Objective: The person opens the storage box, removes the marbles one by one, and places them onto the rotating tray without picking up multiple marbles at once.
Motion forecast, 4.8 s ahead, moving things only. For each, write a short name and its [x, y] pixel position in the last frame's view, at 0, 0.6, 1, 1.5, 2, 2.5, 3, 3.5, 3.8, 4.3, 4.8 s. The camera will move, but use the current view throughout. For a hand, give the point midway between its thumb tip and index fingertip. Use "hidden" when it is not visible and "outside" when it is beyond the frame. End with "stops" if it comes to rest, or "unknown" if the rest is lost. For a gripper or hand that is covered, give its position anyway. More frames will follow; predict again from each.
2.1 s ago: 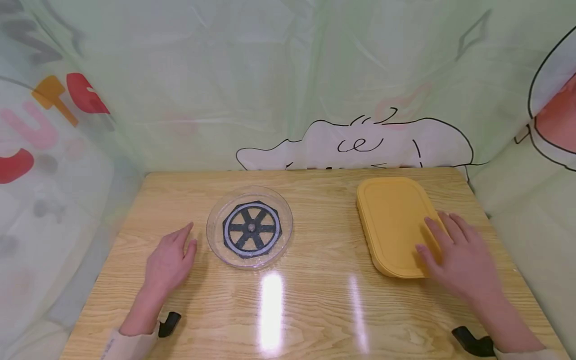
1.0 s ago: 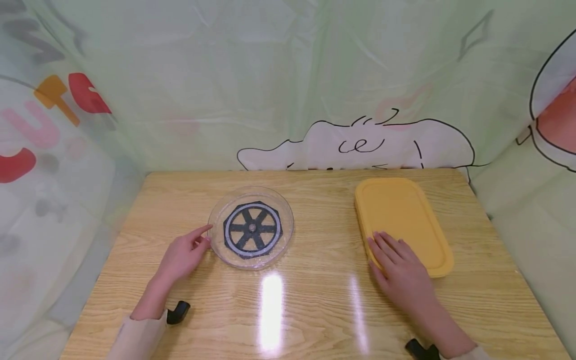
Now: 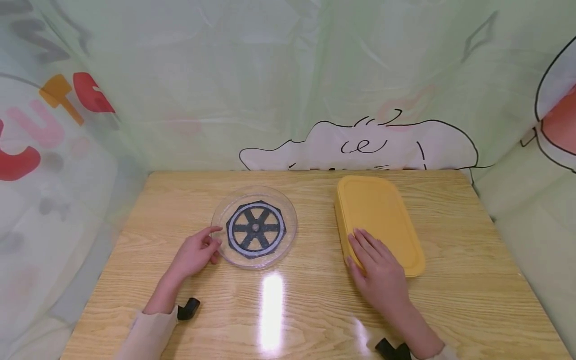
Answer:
yellow storage box: [376, 232] [367, 231] [362, 230] [355, 228] stops
yellow box lid: [380, 225] [371, 224] [365, 224] [356, 222] [355, 222] [354, 222] [355, 222] [357, 218] [368, 211] [415, 211] [431, 226]
right hand: [362, 246] [354, 246] [346, 246] [336, 249] [335, 250] [333, 250] [332, 248] [343, 240] [380, 230] [464, 218] [494, 231]

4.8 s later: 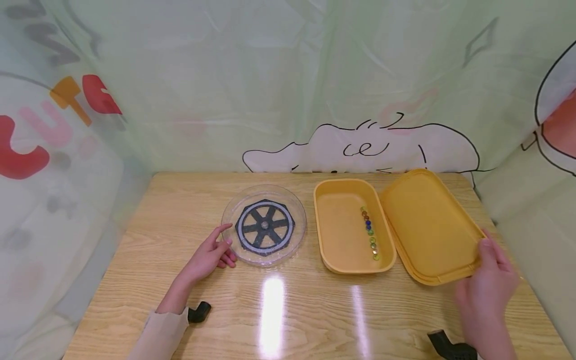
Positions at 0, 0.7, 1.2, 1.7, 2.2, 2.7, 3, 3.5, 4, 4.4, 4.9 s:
yellow box lid: [432, 227] [435, 238] [430, 243] stops
yellow-green glass marble: [363, 209] [363, 209] [363, 209] [363, 209] [363, 209] hidden hidden hidden hidden hidden [346, 211]
right hand: [495, 232] [508, 248] [506, 249] [479, 224] [407, 202] [369, 202] [365, 204] [364, 209] [365, 199] [363, 205] [356, 213]

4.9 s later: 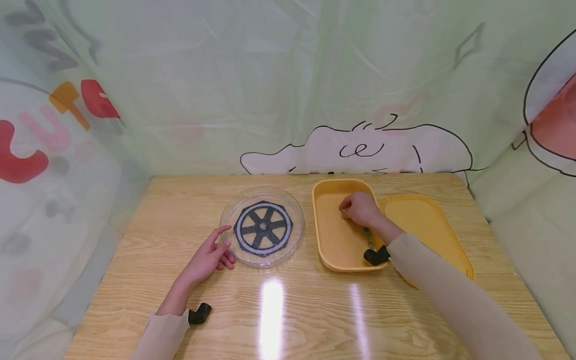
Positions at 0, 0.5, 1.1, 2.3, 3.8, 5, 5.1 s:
yellow-green glass marble: [343, 211] [336, 203] [295, 213] [249, 256] stops
right hand: [353, 213] [346, 204] [306, 215] [299, 218] [346, 198] [333, 221] [333, 221]

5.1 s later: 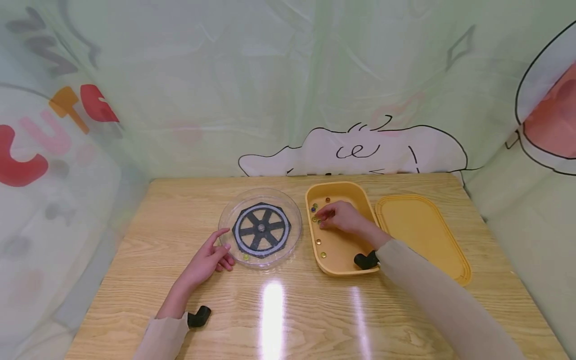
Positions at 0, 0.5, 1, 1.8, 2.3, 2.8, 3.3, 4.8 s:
olive-yellow glass marble: [320, 220] [326, 221] [329, 222] [317, 208] [291, 215] [262, 259] stops
right hand: [331, 221] [338, 220] [341, 220] [328, 206] [303, 215] [298, 218] [322, 205] [330, 210]

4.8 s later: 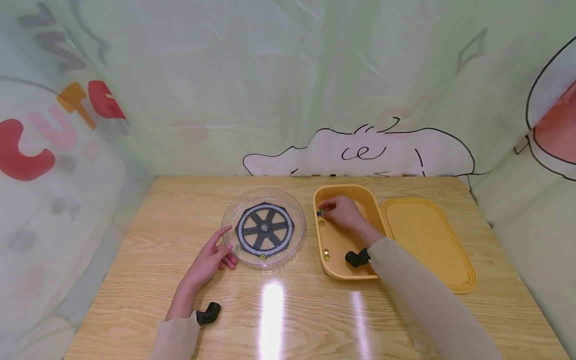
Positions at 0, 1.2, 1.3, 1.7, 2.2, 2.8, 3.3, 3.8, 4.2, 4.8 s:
teal-green glass marble: [323, 212] [321, 201] [317, 202] [299, 210] [284, 224] [284, 225] [276, 259] stops
right hand: [334, 212] [332, 202] [328, 204] [312, 214] [296, 225] [296, 224] [311, 211] [329, 200] [336, 198] [335, 203]

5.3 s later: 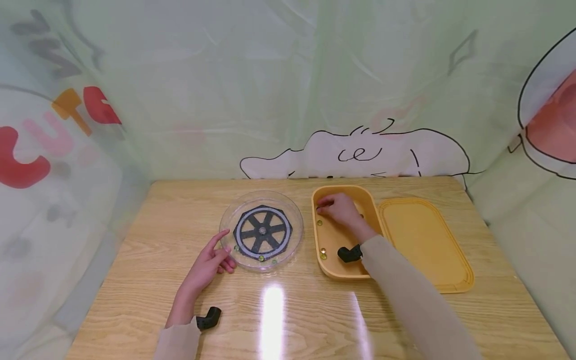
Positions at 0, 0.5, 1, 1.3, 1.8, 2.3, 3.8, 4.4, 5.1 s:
blue glass marble: [318, 210] [320, 209] [324, 202] [322, 198] [312, 199] [288, 213] [281, 258] stops
right hand: [330, 208] [331, 208] [336, 204] [335, 200] [323, 200] [302, 214] [296, 222] [322, 207] [331, 210]

